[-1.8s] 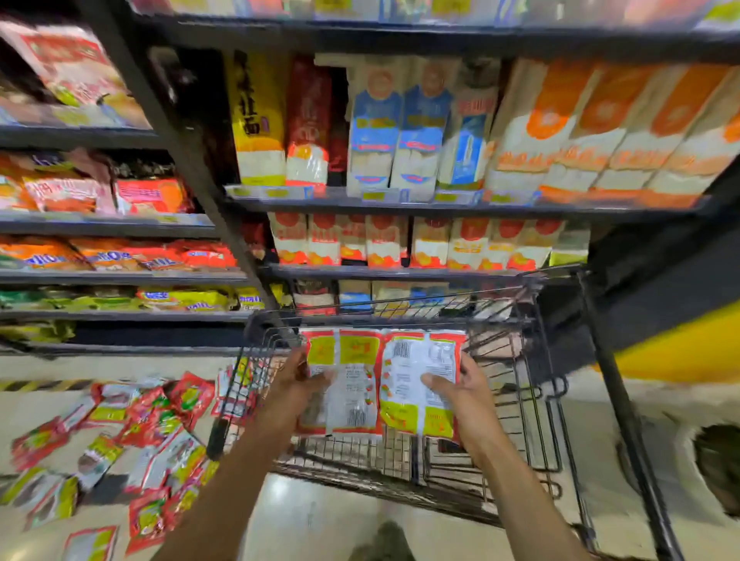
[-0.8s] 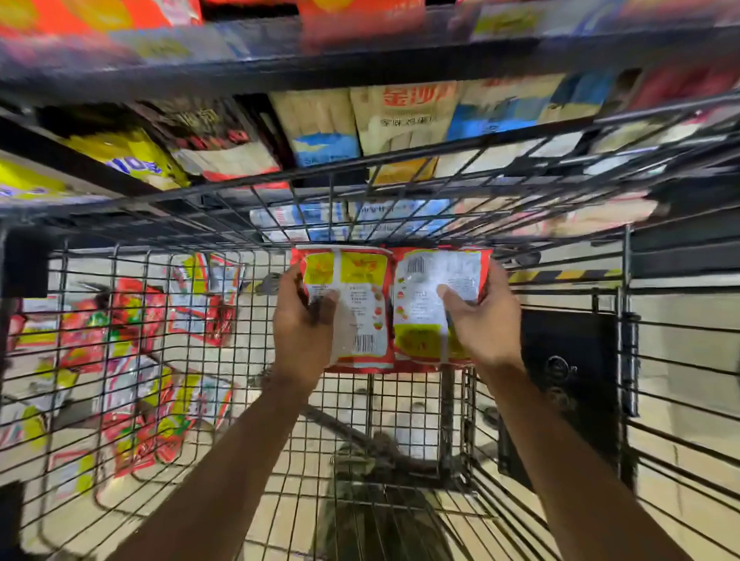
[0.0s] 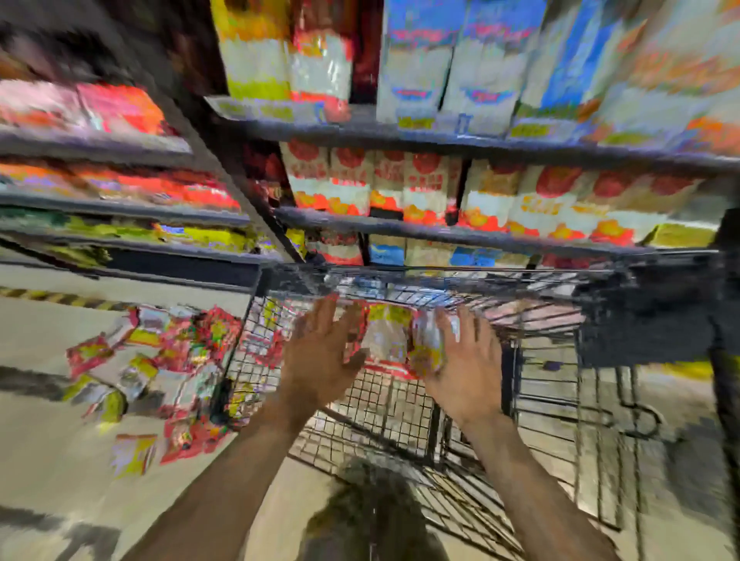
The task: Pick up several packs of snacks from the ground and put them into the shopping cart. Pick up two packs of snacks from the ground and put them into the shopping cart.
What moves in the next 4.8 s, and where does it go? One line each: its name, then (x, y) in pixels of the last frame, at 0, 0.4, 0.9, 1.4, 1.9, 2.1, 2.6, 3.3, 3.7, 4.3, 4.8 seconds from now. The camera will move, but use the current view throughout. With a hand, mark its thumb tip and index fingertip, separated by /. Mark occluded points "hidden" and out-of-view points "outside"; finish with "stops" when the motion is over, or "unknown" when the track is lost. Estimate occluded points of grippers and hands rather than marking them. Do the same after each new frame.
white and yellow noodle packet: (133, 453) (133, 453) (133, 453) (133, 453) (133, 453) (133, 453) (126, 452) (96, 471) outside outside outside
red cartoon snack packet: (179, 440) (179, 440) (179, 440) (179, 440) (179, 440) (179, 440) (177, 435) (148, 445) (9, 458) outside outside
left hand: (364, 349)/(350, 307) (147, 441)/(138, 371) outside outside outside outside (129, 456)/(108, 466) (95, 470)/(86, 463) outside outside outside
right hand: (419, 356)/(441, 311) (227, 441)/(266, 353) outside outside outside (10, 460)/(38, 429) (166, 443)/(183, 419) (135, 446)/(147, 422) outside/(4, 430) outside outside

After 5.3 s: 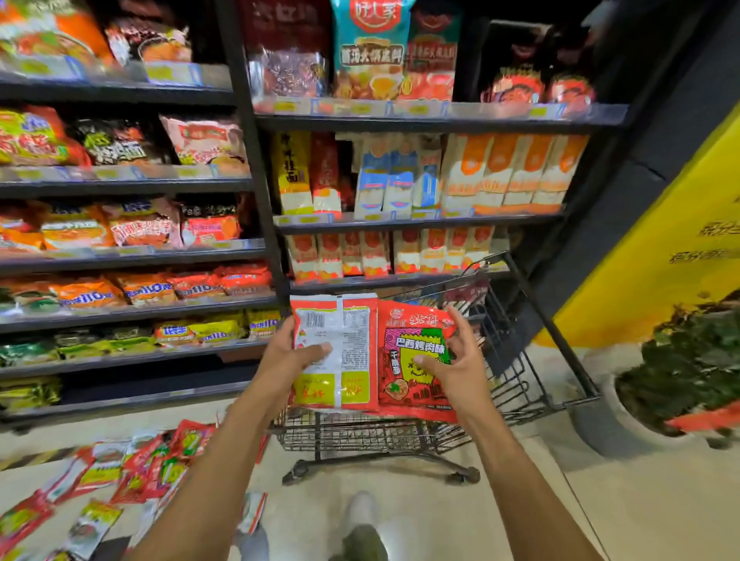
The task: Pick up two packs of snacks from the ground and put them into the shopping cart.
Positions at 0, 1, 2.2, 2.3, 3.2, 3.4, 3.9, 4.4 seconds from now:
white and yellow noodle packet: (334, 353) (382, 338) (372, 353) stops
red cartoon snack packet: (417, 360) (418, 333) (404, 349) stops
left hand: (334, 347)/(320, 318) (379, 336)/(374, 330) (373, 332)/(359, 318) (373, 324)/(357, 311) outside outside (9, 558)/outside (137, 509)/(134, 492)
right hand: (413, 359)/(446, 309) (418, 327)/(426, 311) (407, 321)/(410, 310) (405, 314)/(408, 304) (124, 472)/(137, 416) (62, 537)/(73, 472) (72, 498)/(85, 454) (164, 485)/(175, 459)

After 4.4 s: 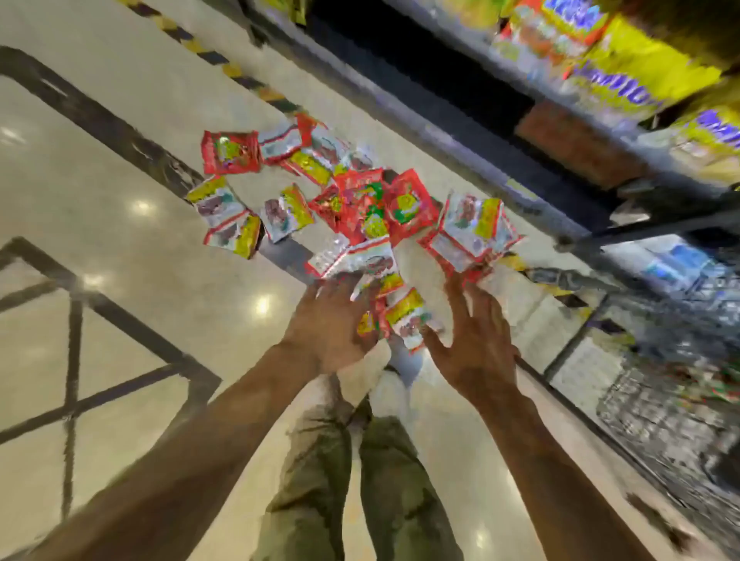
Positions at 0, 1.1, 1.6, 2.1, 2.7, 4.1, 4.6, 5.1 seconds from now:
red cartoon snack packet: (370, 322) (353, 327) (299, 286) hidden hidden hidden hidden outside
white and yellow noodle packet: (410, 318) (406, 332) (426, 312) hidden hidden hidden hidden outside
left hand: (379, 331)/(375, 282) (356, 331)/(351, 319) (281, 282)/(281, 254) unknown
right hand: (425, 323)/(450, 284) (408, 326)/(423, 308) (424, 304)/(481, 239) unknown

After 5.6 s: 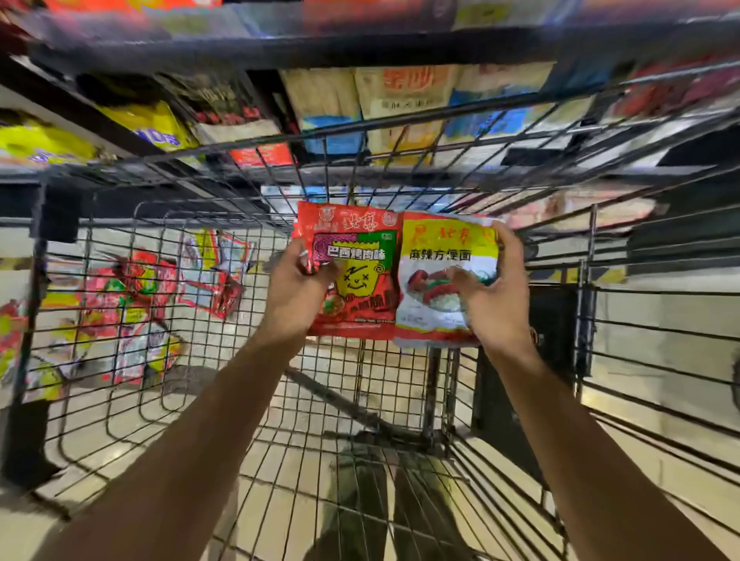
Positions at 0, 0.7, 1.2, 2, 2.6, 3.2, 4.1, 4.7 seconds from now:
white and yellow noodle packet: (446, 279) (461, 266) stops
left hand: (344, 264)/(332, 243) (312, 308)/(278, 230) unknown
right hand: (453, 271)/(485, 228) (457, 323)/(492, 257) unknown

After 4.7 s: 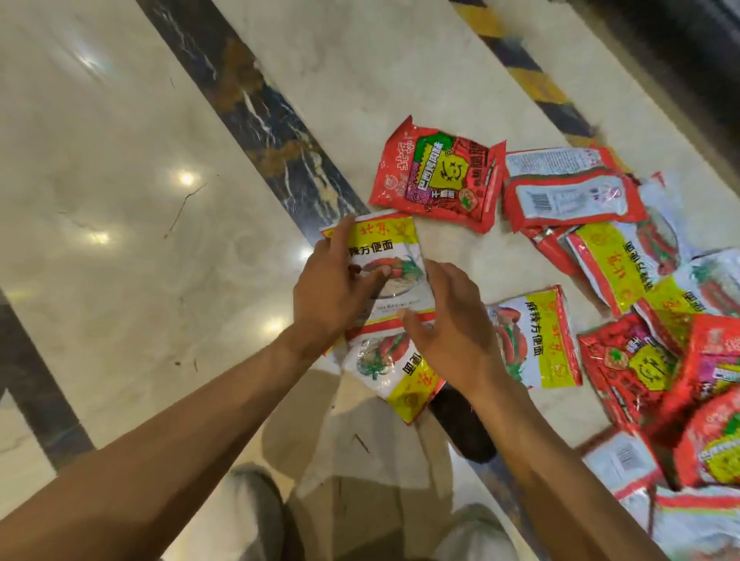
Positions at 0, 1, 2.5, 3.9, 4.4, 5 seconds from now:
white and yellow noodle packet: (382, 268) (211, 296) hidden hidden hidden hidden
white and yellow noodle packet: (393, 368) (408, 329) hidden hidden hidden hidden
left hand: (390, 262)/(351, 216) (202, 296)/(202, 251) unknown
right hand: (403, 311)/(427, 265) (393, 331)/(407, 292) unknown

